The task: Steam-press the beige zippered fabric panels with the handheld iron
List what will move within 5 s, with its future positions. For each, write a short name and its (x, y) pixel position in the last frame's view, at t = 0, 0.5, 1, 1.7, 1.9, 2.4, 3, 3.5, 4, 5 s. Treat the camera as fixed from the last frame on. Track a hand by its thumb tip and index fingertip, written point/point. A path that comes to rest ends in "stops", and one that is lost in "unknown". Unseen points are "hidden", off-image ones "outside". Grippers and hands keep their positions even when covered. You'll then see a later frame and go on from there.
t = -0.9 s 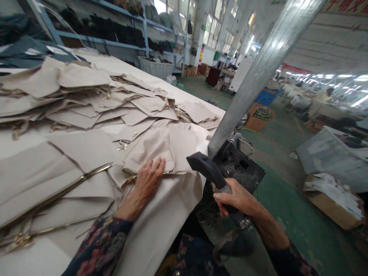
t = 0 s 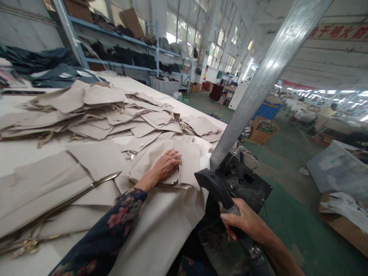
black handheld iron with hose: (220, 192) (235, 185) (205, 178) (175, 154) (185, 151) (176, 160) (194, 148) (208, 148) (220, 185) (214, 176)
beige zippered fabric panel: (170, 159) (170, 145) (155, 188) (149, 190) (154, 190) (152, 193) (162, 188) (168, 188) (168, 189) (171, 187)
left hand: (178, 163)/(183, 165) (160, 129)/(162, 133) (143, 154)/(151, 153) (145, 158)/(155, 155) (145, 158)/(153, 154) (149, 159)/(156, 156) (150, 161)/(155, 159) (151, 162)/(153, 160) (152, 162)/(153, 161) unknown
right hand: (221, 215)/(224, 217) (237, 212)/(238, 213) (209, 210)/(212, 210) (172, 171)/(178, 176) (182, 171)/(189, 177) (175, 177)/(179, 179) (191, 163)/(196, 172) (205, 163)/(210, 172) (221, 205)/(224, 207) (213, 192)/(217, 195)

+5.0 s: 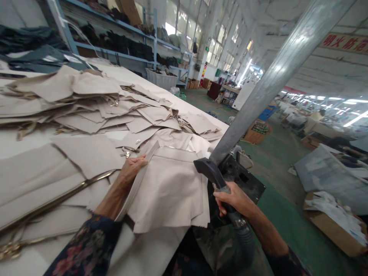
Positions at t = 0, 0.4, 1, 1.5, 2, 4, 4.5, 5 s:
black handheld iron with hose: (216, 176) (218, 163) (233, 236) (233, 201) (209, 203) (203, 201) (222, 192) (242, 196)
beige zippered fabric panel: (169, 186) (170, 186) (172, 186) (176, 185) (166, 187) hidden (158, 170) (144, 167)
right hand: (215, 193)/(218, 195) (215, 180)/(220, 187) (242, 274)/(242, 271) (235, 227)/(241, 235) (216, 233)/(220, 234) (205, 234)/(211, 235) (224, 223)/(227, 227) (243, 223)/(245, 229)

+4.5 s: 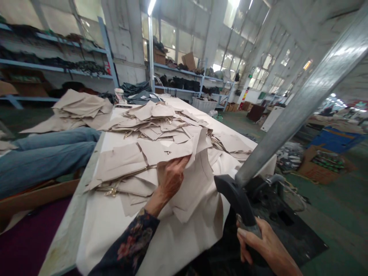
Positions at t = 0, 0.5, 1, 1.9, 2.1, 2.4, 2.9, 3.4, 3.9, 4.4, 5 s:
black handheld iron with hose: (239, 201) (260, 213) (261, 214) (226, 224) (220, 220) (223, 206) (224, 180) (224, 172) (215, 192) (194, 192) (198, 173)
beige zippered fabric panel: (190, 169) (183, 161) (185, 139) (184, 169) (184, 168) (183, 166) (181, 167) (183, 167) (183, 165) (181, 164) (178, 166)
left hand: (179, 168)/(191, 157) (201, 155)/(210, 149) (201, 144)/(210, 138) (191, 196)/(198, 191) (190, 197)/(196, 192) (191, 197)/(197, 192) (190, 197)/(196, 192) (187, 193)/(191, 191) (164, 165)/(163, 170) (167, 176)/(168, 178) (169, 181)/(172, 186)
right hand: (236, 227)/(240, 236) (257, 237)/(260, 247) (258, 238)/(261, 247) (226, 248)/(229, 251) (221, 244)/(224, 246) (224, 227)/(226, 231) (220, 185)/(224, 193) (220, 181)/(224, 191) (214, 211)/(220, 221) (194, 213)/(197, 215) (194, 189)/(198, 197)

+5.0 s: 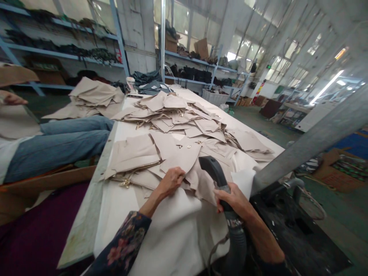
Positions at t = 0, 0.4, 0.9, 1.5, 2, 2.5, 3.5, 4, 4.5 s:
black handheld iron with hose: (217, 173) (233, 191) (238, 195) (256, 207) (280, 247) (252, 254) (230, 219) (219, 215) (208, 211)
beige zippered fabric panel: (193, 163) (195, 167) (196, 166) (198, 151) (189, 175) (190, 175) hidden (20, 120) (20, 120)
left hand: (184, 177)/(186, 183) (180, 166)/(176, 161) (176, 159)/(175, 157) (197, 164)/(201, 159) (189, 217)/(192, 214) (183, 217)/(186, 211) unknown
right hand: (213, 191)/(217, 200) (230, 208)/(235, 221) (236, 215)/(241, 228) (255, 230)/(261, 246) outside outside (229, 248)/(240, 268) unknown

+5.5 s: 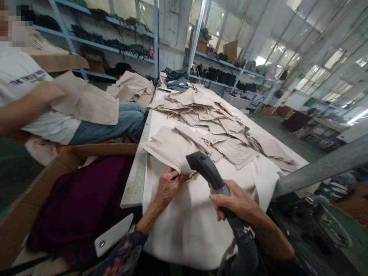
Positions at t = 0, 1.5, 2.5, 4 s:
black handheld iron with hose: (211, 173) (240, 186) (231, 165) (240, 182)
beige zippered fabric panel: (173, 150) (182, 167) (181, 169) (177, 173)
left hand: (183, 175)/(187, 175) (205, 152)/(203, 155) (205, 151)/(202, 154) (203, 168)/(206, 169)
right hand: (209, 198)/(214, 203) (241, 207)/(244, 211) (227, 178)/(230, 182) (243, 198)/(248, 206)

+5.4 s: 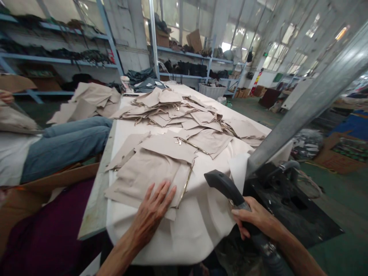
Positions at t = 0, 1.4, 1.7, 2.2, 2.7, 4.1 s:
black handheld iron with hose: (228, 189) (166, 207) (156, 203) (186, 183) (173, 200) (174, 180)
beige zippered fabric panel: (155, 172) (167, 171) (168, 170) (170, 186) (175, 173) (172, 192)
left hand: (166, 204)/(176, 190) (144, 197)/(148, 187) (145, 200)/(147, 190) (140, 185)/(143, 176) (137, 183)/(142, 179) (156, 186)/(156, 193)
right hand: (232, 211)/(238, 220) (177, 241)/(179, 239) (164, 234)/(168, 232) (189, 209)/(197, 212) (181, 232)/(183, 232) (176, 202)/(182, 205)

